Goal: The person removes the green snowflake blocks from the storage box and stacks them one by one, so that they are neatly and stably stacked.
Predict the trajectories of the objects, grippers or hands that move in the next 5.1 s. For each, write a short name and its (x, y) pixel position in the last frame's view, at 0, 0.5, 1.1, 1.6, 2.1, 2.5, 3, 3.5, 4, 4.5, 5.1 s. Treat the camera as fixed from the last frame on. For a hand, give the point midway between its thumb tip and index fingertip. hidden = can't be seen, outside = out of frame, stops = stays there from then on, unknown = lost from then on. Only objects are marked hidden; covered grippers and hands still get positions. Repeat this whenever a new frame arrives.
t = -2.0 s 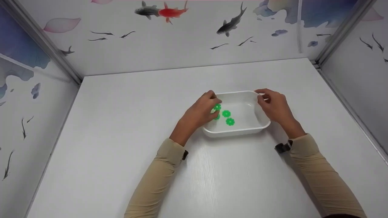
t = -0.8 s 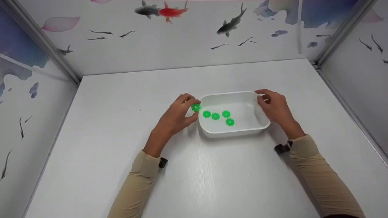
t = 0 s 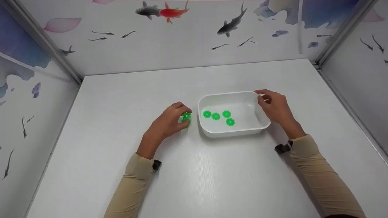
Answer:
left hand: (193, 118) (192, 123) (192, 123) (192, 124) (191, 124) (191, 123) (193, 120) (202, 107) (215, 109) (222, 113) (214, 115)

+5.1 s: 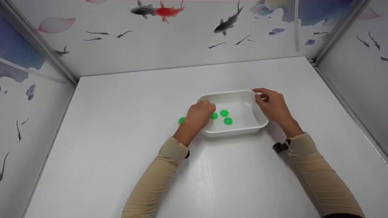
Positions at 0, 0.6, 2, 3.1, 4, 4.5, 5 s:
green snowflake block: hidden hidden hidden (208, 110) (194, 113) (185, 113) (182, 117)
left hand: (212, 115) (212, 114) (214, 119) (211, 112) (199, 114) (190, 115) (188, 119)

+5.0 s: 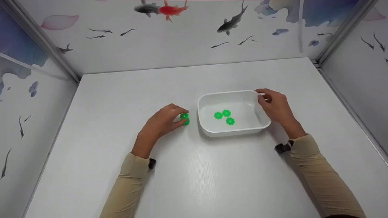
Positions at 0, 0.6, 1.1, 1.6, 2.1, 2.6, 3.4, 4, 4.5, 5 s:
left hand: (190, 119) (189, 123) (189, 124) (190, 123) (190, 123) (191, 123) (196, 110) (214, 109) (224, 113) (224, 114)

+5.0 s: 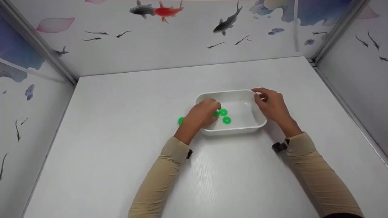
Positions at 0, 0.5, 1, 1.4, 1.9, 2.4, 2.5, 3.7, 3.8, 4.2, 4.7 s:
green snowflake block: (215, 114) (216, 113) (217, 114) (217, 115) (219, 113) (220, 109) (217, 109) (193, 109) (191, 109) (183, 113) (182, 120)
left hand: (221, 114) (219, 115) (220, 115) (220, 114) (222, 114) (225, 111) (223, 111) (199, 112) (197, 111) (190, 115) (189, 122)

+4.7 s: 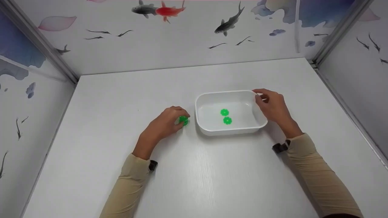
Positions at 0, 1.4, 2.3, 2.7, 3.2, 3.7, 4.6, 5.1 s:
left hand: (190, 122) (190, 124) (198, 109) (209, 111) (222, 113) (230, 116) (235, 123) (232, 121)

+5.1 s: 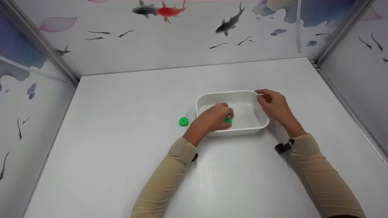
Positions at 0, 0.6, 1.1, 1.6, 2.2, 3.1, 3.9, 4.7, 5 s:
green snowflake block: (228, 121) (228, 119) (229, 120) (231, 120) (231, 119) (233, 120) (225, 115) (204, 111) (201, 111)
left hand: (234, 122) (231, 121) (232, 120) (234, 121) (234, 120) (236, 121) (231, 118) (210, 114) (206, 114)

